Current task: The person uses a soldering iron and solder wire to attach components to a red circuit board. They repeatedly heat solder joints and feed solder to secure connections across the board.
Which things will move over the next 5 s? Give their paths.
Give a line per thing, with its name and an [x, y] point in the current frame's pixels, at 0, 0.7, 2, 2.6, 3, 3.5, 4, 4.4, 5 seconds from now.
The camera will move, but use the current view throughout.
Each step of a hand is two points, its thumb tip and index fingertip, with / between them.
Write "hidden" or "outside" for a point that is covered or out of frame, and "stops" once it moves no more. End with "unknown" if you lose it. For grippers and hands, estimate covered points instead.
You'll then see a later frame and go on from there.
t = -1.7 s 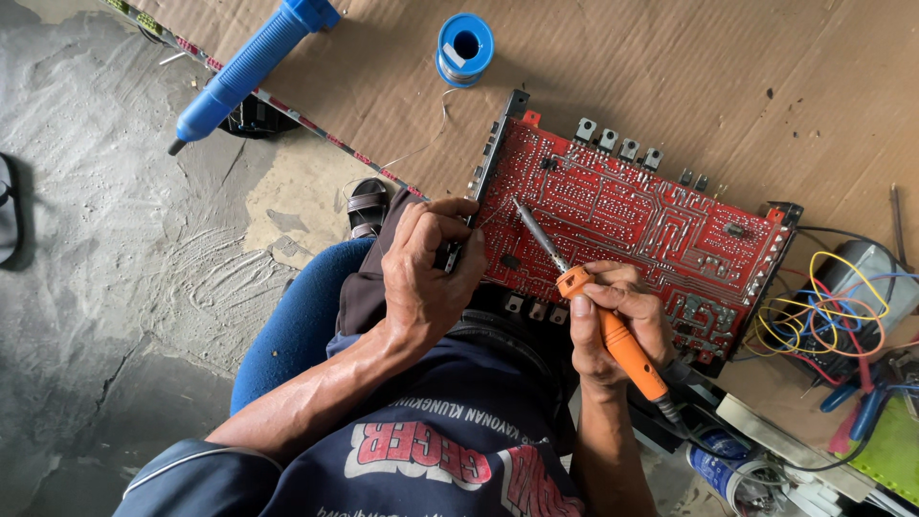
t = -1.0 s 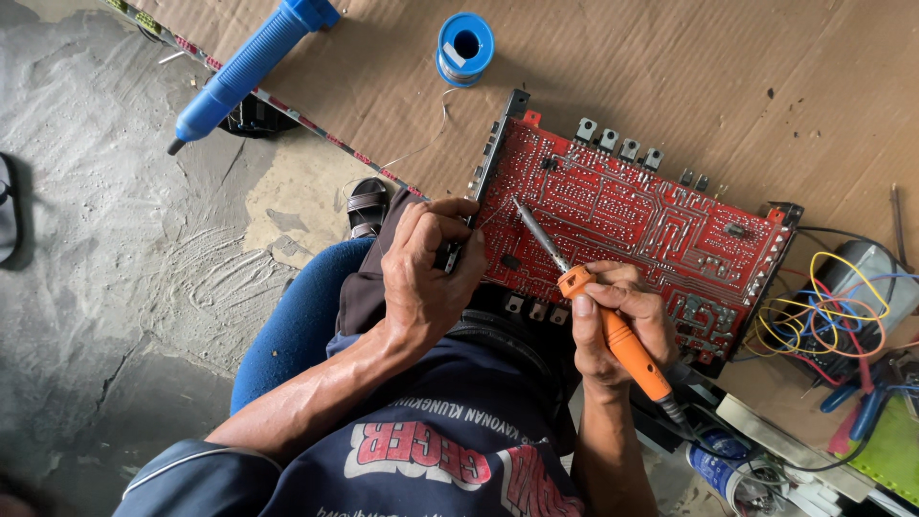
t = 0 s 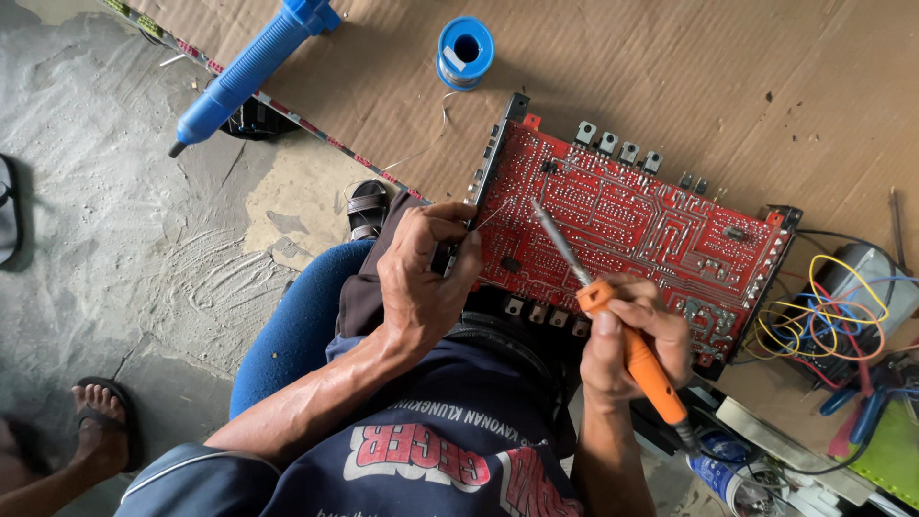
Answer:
orange soldering iron: [602, 304] [616, 295] [581, 296] [581, 295] [589, 296] [598, 286] [625, 280] [646, 274] [658, 280]
thin strand of solder wire: [478, 227] [533, 297] [465, 228] [467, 227] [468, 229] [527, 297] [536, 290] [538, 269] [528, 240]
left hand: [475, 232]/[464, 242] [531, 301]/[525, 294] [459, 236]/[455, 241] [457, 233]/[454, 242] [462, 234]/[457, 242] [520, 295]/[518, 291] [532, 288]/[530, 278] [537, 269]/[529, 258] [527, 246]/[520, 235]
right hand: [604, 315]/[615, 305] [573, 307]/[592, 295] [581, 307]/[589, 300] [584, 307]/[589, 296] [590, 312]/[600, 299] [566, 298]/[581, 290] [596, 296]/[612, 288] [597, 299]/[629, 279] [644, 305]/[652, 285]

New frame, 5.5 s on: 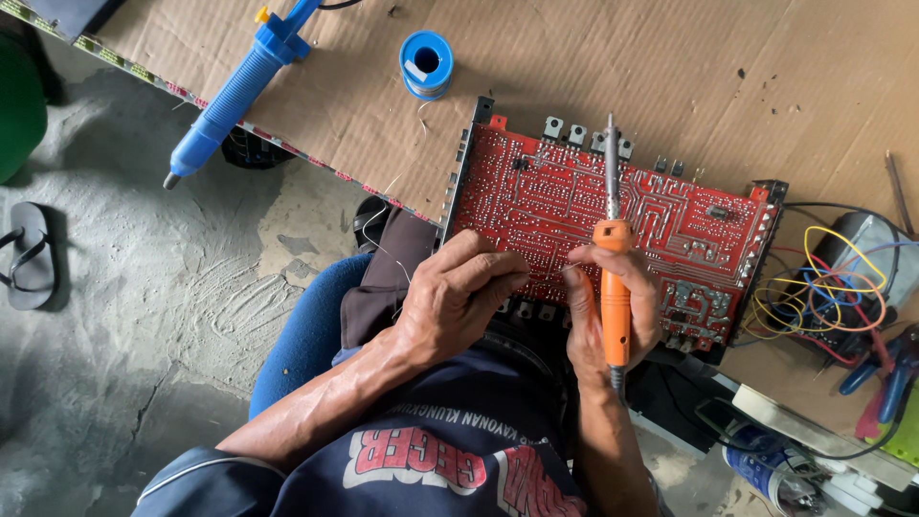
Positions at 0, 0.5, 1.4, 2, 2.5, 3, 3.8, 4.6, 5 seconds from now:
orange soldering iron: [613, 246] [592, 249] [616, 243] [597, 245] [630, 248] [614, 272] [612, 271] [611, 270] [620, 273]
thin strand of solder wire: [531, 274] [528, 266] [523, 225] [535, 252] [507, 197] [519, 186] stops
left hand: [523, 276]/[528, 268] [518, 265]/[514, 255] [527, 223]/[517, 221] [533, 249]/[524, 245] [502, 201]/[488, 206] [520, 189]/[506, 195] stops
right hand: [570, 265]/[598, 253] [556, 270]/[582, 262] [585, 266]/[608, 243] [562, 258]/[576, 249] [623, 269]/[649, 250] [625, 277]/[634, 273] [621, 277]/[632, 269] [615, 272]/[621, 274] [625, 278]/[631, 272]

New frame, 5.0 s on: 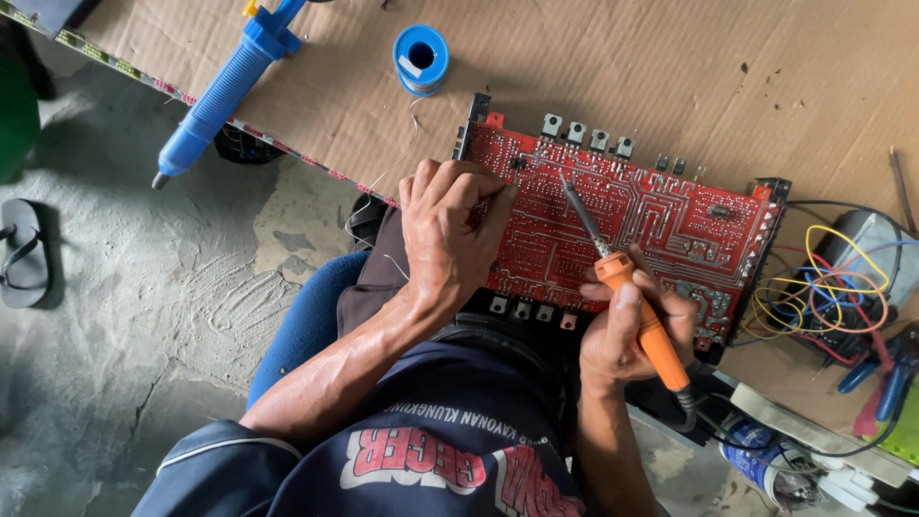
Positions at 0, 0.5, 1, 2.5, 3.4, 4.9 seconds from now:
orange soldering iron: [620, 277] [619, 273] [613, 279] [606, 280] [612, 266] [605, 264]
right hand: [626, 282]/[632, 275] [614, 276]/[632, 269] [617, 280]/[626, 277] [605, 285]/[618, 279] [612, 276]/[626, 268] [600, 270]/[617, 263]

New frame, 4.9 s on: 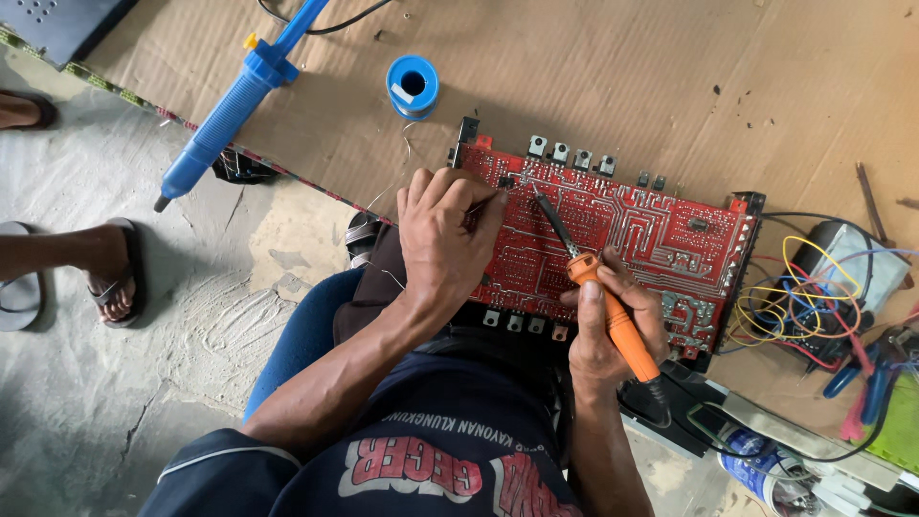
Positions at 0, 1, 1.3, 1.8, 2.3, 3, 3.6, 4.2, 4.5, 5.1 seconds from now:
orange soldering iron: [590, 277] [610, 273] [623, 278] [605, 284] [601, 286] [588, 292] stops
thin strand of solder wire: [507, 191] [545, 288] [486, 232] [488, 222] [473, 230] [488, 233] [491, 228] [492, 226] [492, 226] [486, 230]
left hand: [503, 198]/[492, 202] [538, 289]/[526, 283] [484, 235]/[470, 238] [484, 227]/[474, 229] [471, 236]/[463, 238] [484, 234]/[475, 242] stops
right hand: [586, 282]/[602, 276] [580, 282]/[596, 281] [601, 296]/[621, 281] [602, 295]/[622, 283] [599, 295]/[617, 284] [593, 300]/[600, 291] stops

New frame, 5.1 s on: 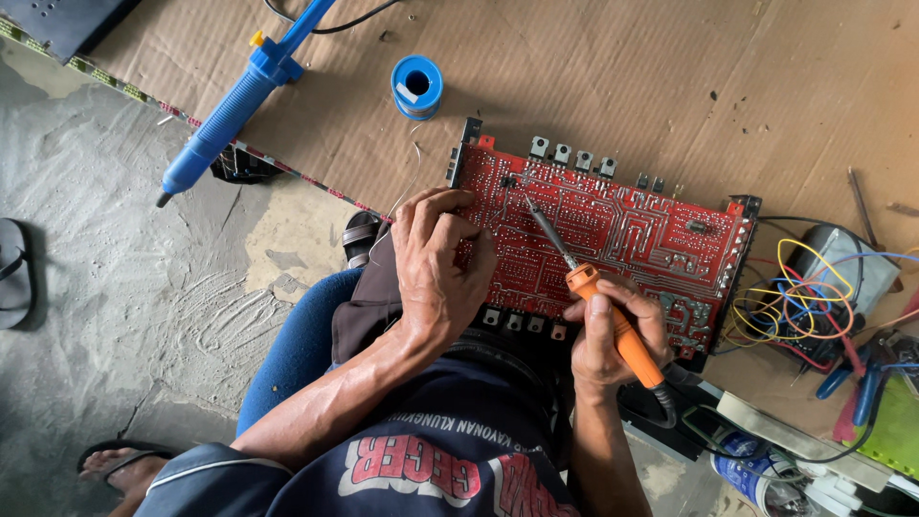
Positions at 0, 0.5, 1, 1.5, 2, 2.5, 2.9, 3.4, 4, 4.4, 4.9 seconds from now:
orange soldering iron: [590, 289] [584, 288] [583, 287] [579, 288] [577, 289] [589, 270] [599, 277] [610, 295] [582, 305] [588, 309] [571, 312]
thin strand of solder wire: [490, 228] [488, 228] [489, 226] [489, 225] [489, 226] [533, 293] [513, 293] [476, 260] [464, 250] stops
left hand: [486, 229]/[475, 238] [483, 229]/[476, 237] [484, 227]/[477, 235] [485, 226]/[478, 234] [485, 225]/[478, 233] [529, 297]/[523, 294] [514, 294]/[501, 293] [472, 264]/[462, 269] [464, 253]/[454, 261] stops
right hand: [599, 299]/[606, 292] [593, 298]/[601, 289] [591, 296]/[597, 290] [584, 295]/[590, 289] [588, 297]/[594, 289] [555, 284]/[575, 275] [569, 295]/[585, 290] [612, 315]/[626, 298] [588, 322]/[598, 304] [582, 323]/[594, 311] [567, 324]/[576, 311]

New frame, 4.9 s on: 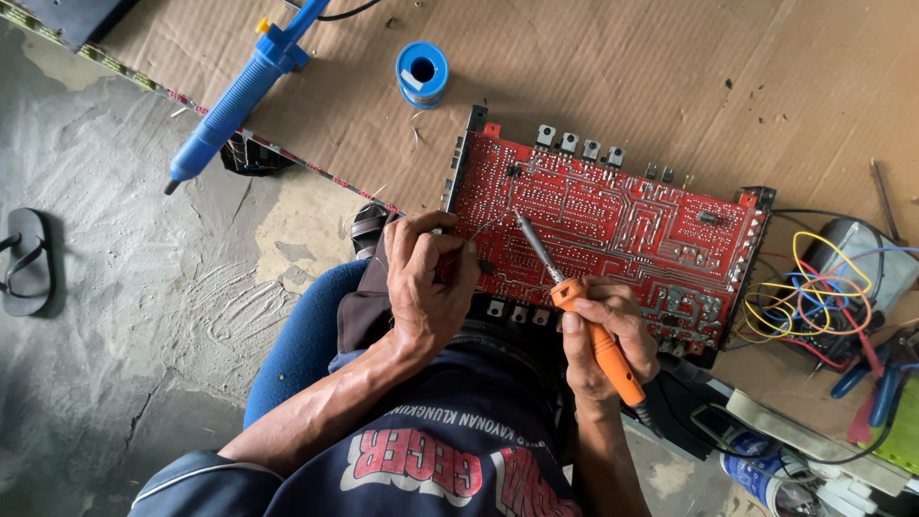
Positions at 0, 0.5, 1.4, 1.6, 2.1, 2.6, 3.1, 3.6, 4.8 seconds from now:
orange soldering iron: [574, 302] [570, 301] [567, 304] [596, 300] [598, 301] [562, 308] [560, 305] [604, 307] [596, 305]
thin strand of solder wire: [472, 237] [473, 235] [469, 239] [482, 260] [488, 266] [470, 233] [470, 235] [479, 260] [446, 286]
left hand: [472, 240]/[463, 246] [471, 240]/[461, 245] [470, 242]/[458, 246] [482, 264]/[471, 265] [482, 273]/[474, 270] [467, 237]/[458, 240] [468, 236]/[459, 239] [476, 260]/[466, 259] [442, 289]/[435, 293]
right hand: [570, 314]/[580, 301] [567, 310]/[573, 298] [557, 314]/[558, 303] [579, 323]/[594, 299] [580, 317]/[589, 301] [550, 320]/[555, 302] [548, 318]/[550, 301] [586, 324]/[598, 306] [586, 322]/[613, 302]

